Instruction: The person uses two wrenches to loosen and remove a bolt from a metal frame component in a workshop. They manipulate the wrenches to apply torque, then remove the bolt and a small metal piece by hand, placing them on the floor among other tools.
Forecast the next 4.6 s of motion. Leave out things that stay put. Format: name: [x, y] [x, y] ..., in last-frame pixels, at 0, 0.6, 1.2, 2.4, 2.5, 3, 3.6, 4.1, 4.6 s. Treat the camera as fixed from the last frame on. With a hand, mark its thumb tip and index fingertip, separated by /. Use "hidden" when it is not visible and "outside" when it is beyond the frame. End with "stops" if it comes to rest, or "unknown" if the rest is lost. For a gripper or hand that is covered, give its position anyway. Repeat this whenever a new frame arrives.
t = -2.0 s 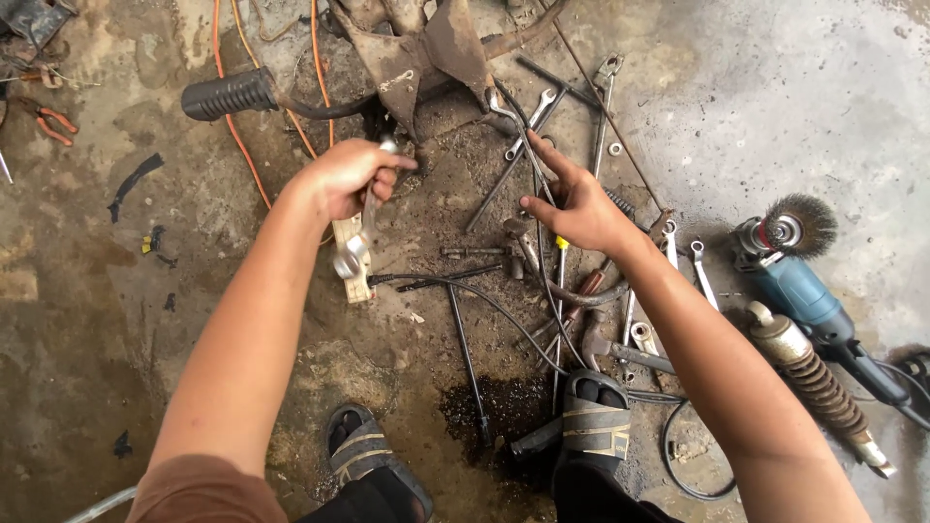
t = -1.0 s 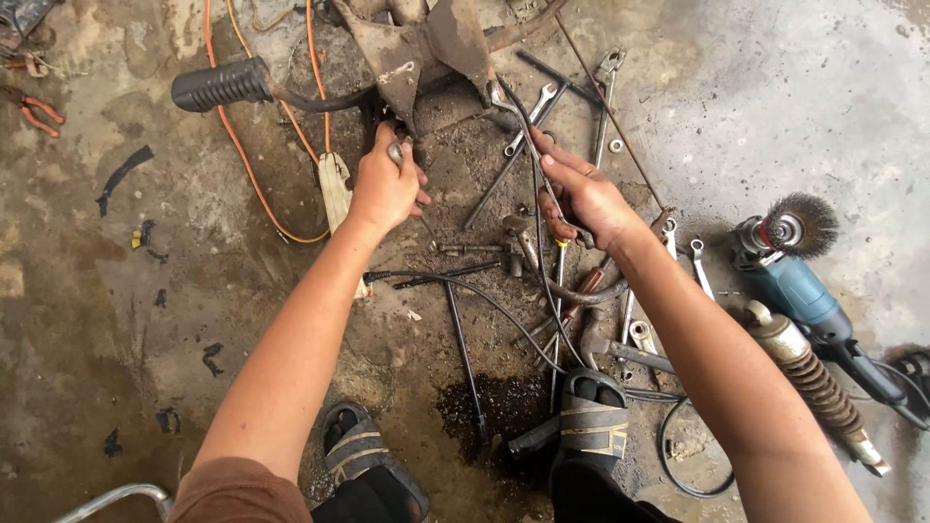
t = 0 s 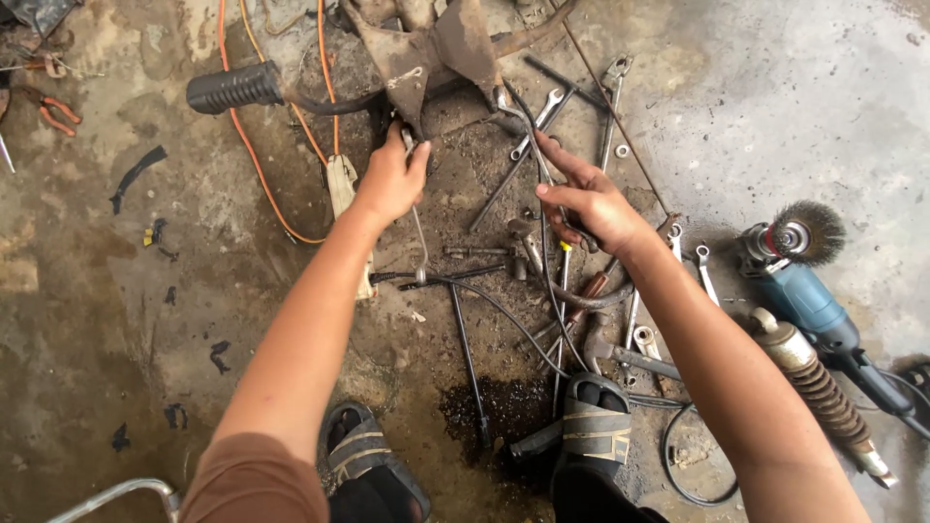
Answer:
silver offset ring wrench: [416, 212] [413, 199] [415, 277] [446, 345] stops
long silver ring wrench: [545, 167] [548, 173] [544, 161] [530, 260] [532, 259] [618, 253] [545, 263] stops
left hand: [427, 143]/[409, 134] [417, 135]/[405, 147] [439, 213]/[427, 231] [377, 323]/[374, 294] [347, 328]/[342, 297] [234, 373]/[235, 323] [162, 344]/[164, 299] [143, 367]/[148, 319] [152, 359]/[152, 311]
right hand: [538, 190]/[536, 135] [539, 189]/[538, 135] [541, 182]/[538, 139] [536, 299]/[535, 290] [542, 299]/[543, 294] [610, 291]/[619, 270] [574, 304]/[584, 297] [564, 279]/[568, 275] [567, 284]/[575, 278]

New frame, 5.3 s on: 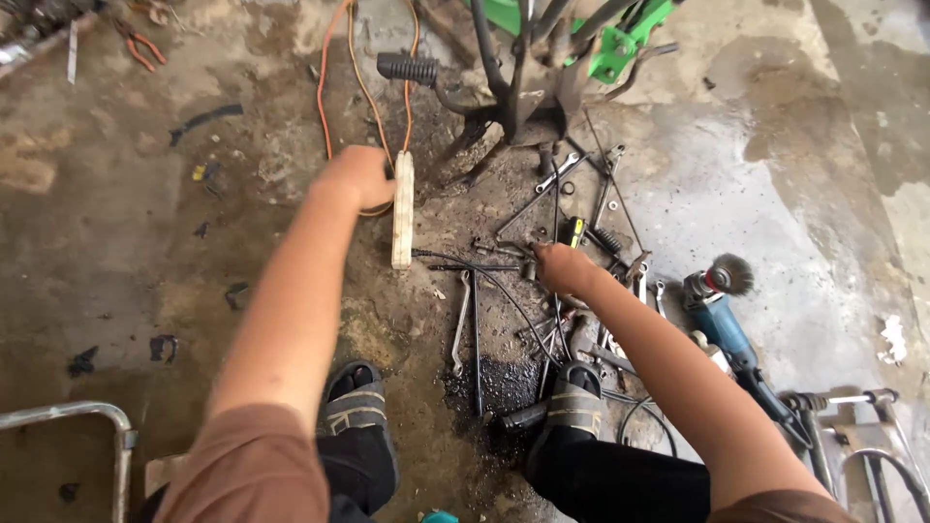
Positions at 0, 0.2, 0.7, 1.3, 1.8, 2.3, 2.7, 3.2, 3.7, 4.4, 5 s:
long silver ring wrench: [535, 253] [541, 251] [564, 251] [568, 247] [552, 257] [551, 262] [545, 262] [544, 266] [543, 268] [532, 265] [543, 282]
rusty metal kickstand: [453, 148] [453, 148] [459, 152] [463, 148] [496, 171] [496, 158] [482, 171] [464, 174] [458, 168] [465, 174] [503, 169]
left hand: [398, 191]/[381, 178] [427, 183]/[411, 180] [452, 162]/[432, 171] [457, 168]/[435, 185] [500, 154]/[491, 184] [523, 169]/[512, 192] [497, 201]/[480, 201] [467, 213]/[445, 196] [453, 208]/[439, 193] [465, 208]/[450, 198] [456, 181]/[441, 187]
right hand: [545, 276]/[546, 270] [547, 273]/[550, 263] [567, 272]/[571, 266] [571, 273]/[574, 269] [555, 278]/[559, 271] [553, 284]/[558, 279] [549, 288]/[548, 284] [543, 292]/[547, 287] [541, 296]/[545, 290] [533, 288]/[537, 284] [551, 305]/[550, 297]

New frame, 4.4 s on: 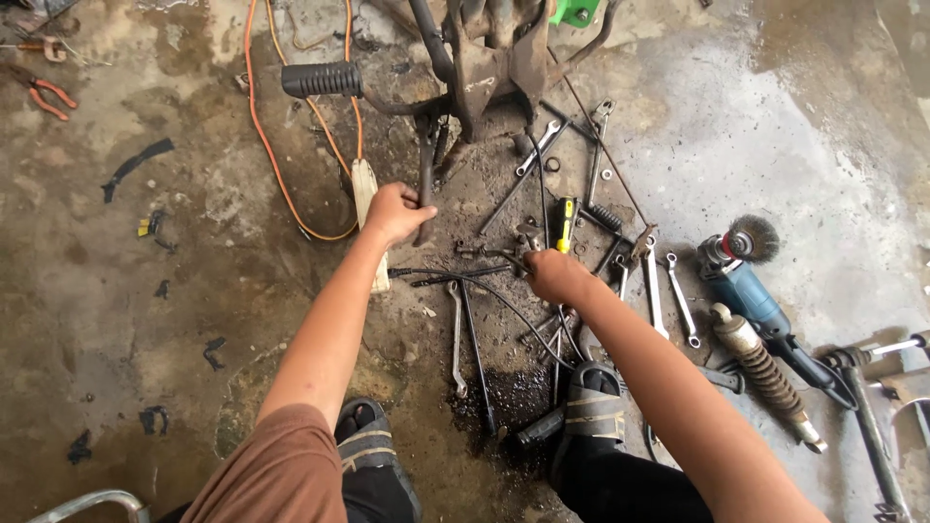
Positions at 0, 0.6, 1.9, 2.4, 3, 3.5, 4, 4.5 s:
long silver ring wrench: [523, 263] [541, 277] [548, 329] stops
rusty metal kickstand: [426, 182] [461, 181] stops
left hand: [438, 212]/[420, 202] [418, 191]/[405, 197] [353, 230]/[344, 199] [347, 234]/[337, 212] [339, 239]/[332, 225] [348, 231]/[343, 212] [369, 214]/[360, 201] [359, 232]/[352, 208]
right hand: [529, 284]/[533, 277] [553, 296]/[551, 285] [621, 232]/[625, 210] unknown

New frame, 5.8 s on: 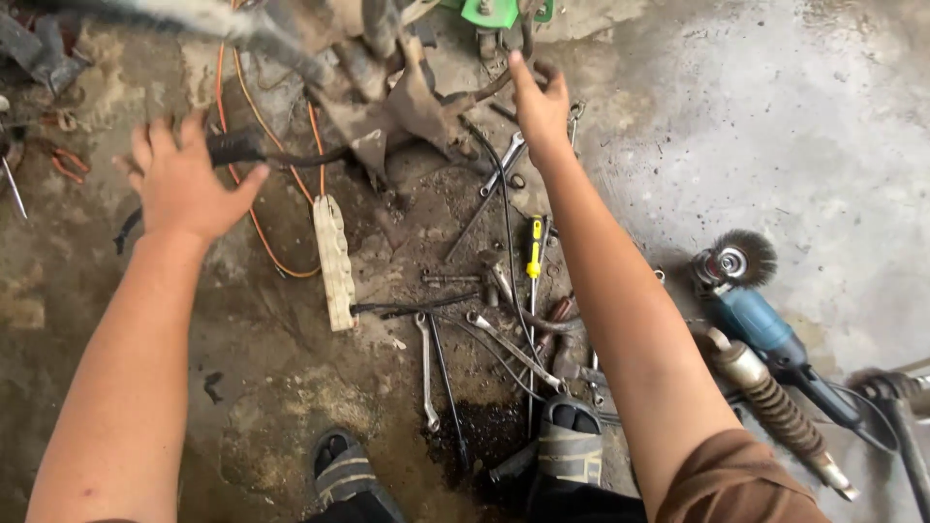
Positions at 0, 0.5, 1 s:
left hand: [267, 166]/[197, 114] [247, 174]/[203, 142] [280, 183]/[198, 117]
right hand: [517, 52]/[530, 61] [538, 7]/outside [546, 7]/[545, 3]

